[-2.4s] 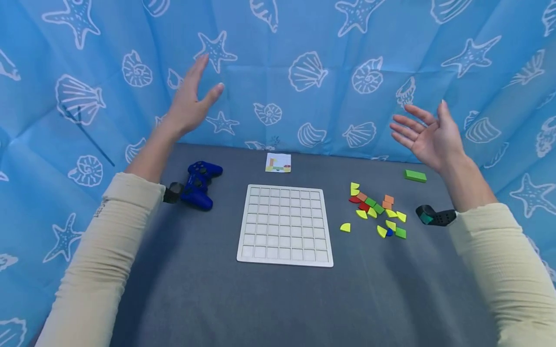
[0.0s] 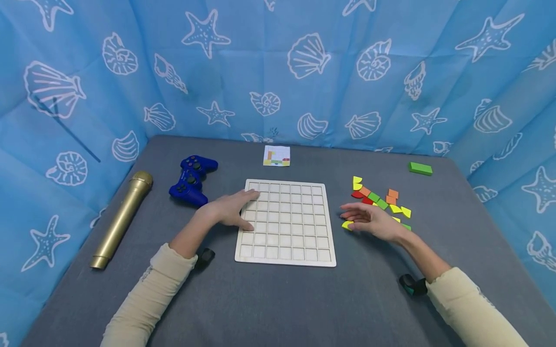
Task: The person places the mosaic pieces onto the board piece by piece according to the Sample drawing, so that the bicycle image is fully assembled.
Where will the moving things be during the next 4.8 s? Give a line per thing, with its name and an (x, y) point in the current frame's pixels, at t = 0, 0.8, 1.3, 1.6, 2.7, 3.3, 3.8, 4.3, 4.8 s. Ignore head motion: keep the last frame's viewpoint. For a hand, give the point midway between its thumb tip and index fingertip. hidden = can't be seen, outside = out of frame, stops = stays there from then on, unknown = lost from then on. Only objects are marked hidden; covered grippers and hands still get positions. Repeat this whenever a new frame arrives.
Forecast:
yellow quarter-circle mosaic piece: (347, 225) (350, 225) (356, 225) (355, 218) (323, 203) (300, 203) (291, 201) (284, 201) (281, 202)
right hand: (350, 218) (351, 223) (355, 226) (356, 220) (326, 201) (306, 202) (296, 199) (289, 200) (285, 200)

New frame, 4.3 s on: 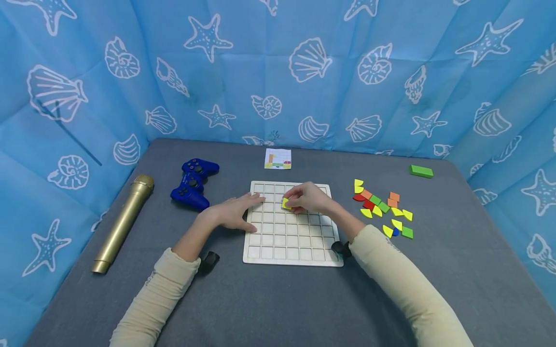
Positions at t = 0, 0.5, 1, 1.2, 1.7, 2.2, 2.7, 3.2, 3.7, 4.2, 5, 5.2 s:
right hand: (290, 203) (286, 203) (286, 203) (286, 204) (285, 203) (286, 200) (300, 194) (331, 189) (364, 185) (397, 182) (415, 178) (411, 178)

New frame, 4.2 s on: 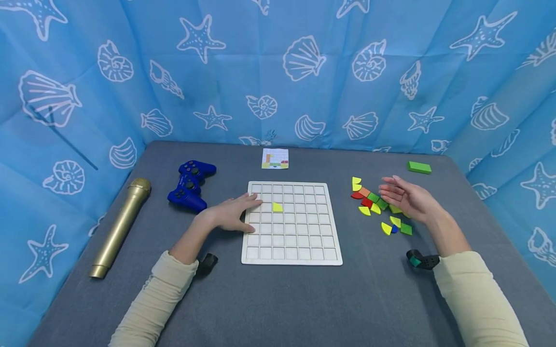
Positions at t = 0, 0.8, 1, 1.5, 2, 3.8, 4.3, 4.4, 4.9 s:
orange square mosaic piece: (393, 193) (393, 193) (393, 193) (393, 193) (393, 193) (381, 185) (358, 189) (354, 191) (325, 199)
right hand: (394, 179) (413, 175) (409, 174) (403, 181) (397, 187) (386, 184) (365, 188) (360, 189) (333, 195)

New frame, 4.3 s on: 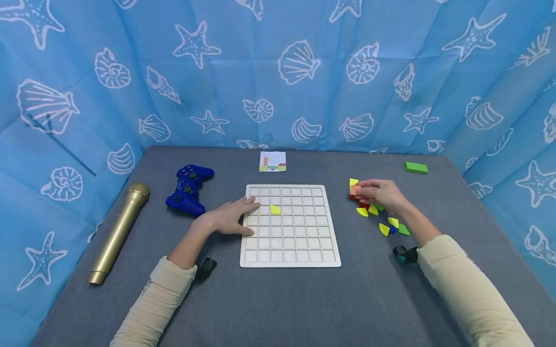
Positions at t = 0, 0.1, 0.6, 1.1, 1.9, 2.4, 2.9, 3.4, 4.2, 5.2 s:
orange square mosaic piece: (354, 190) (351, 192) (322, 200) (299, 205) (273, 208) (267, 208) stops
right hand: (362, 189) (357, 190) (330, 197) (306, 202) (279, 205) (271, 205) (271, 206) (272, 202) (283, 195) (338, 184)

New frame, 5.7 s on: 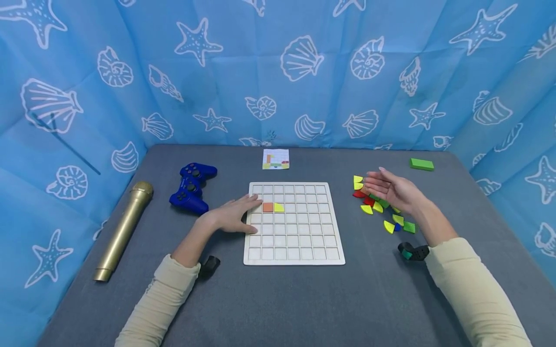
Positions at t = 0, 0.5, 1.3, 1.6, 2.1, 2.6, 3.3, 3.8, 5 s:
orange square mosaic piece: (392, 199) (392, 199) (392, 199) (392, 199) (393, 197) (395, 196) (391, 187) (370, 189) (318, 207)
right hand: (378, 171) (401, 170) (397, 184) (397, 191) (396, 195) (396, 194) (396, 183) (377, 187) (325, 205)

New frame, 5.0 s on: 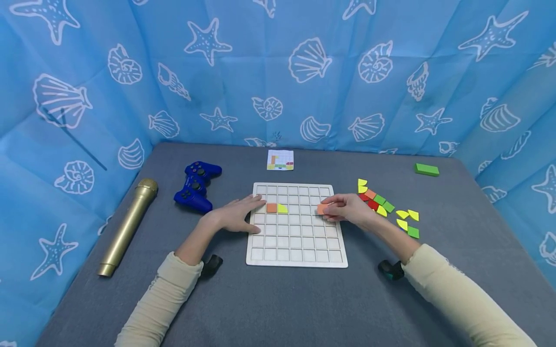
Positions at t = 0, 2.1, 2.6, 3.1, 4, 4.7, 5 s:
orange square mosaic piece: (322, 209) (271, 217) stops
right hand: (329, 207) (279, 214) (280, 210) (288, 193) (279, 193) (295, 184) (313, 177)

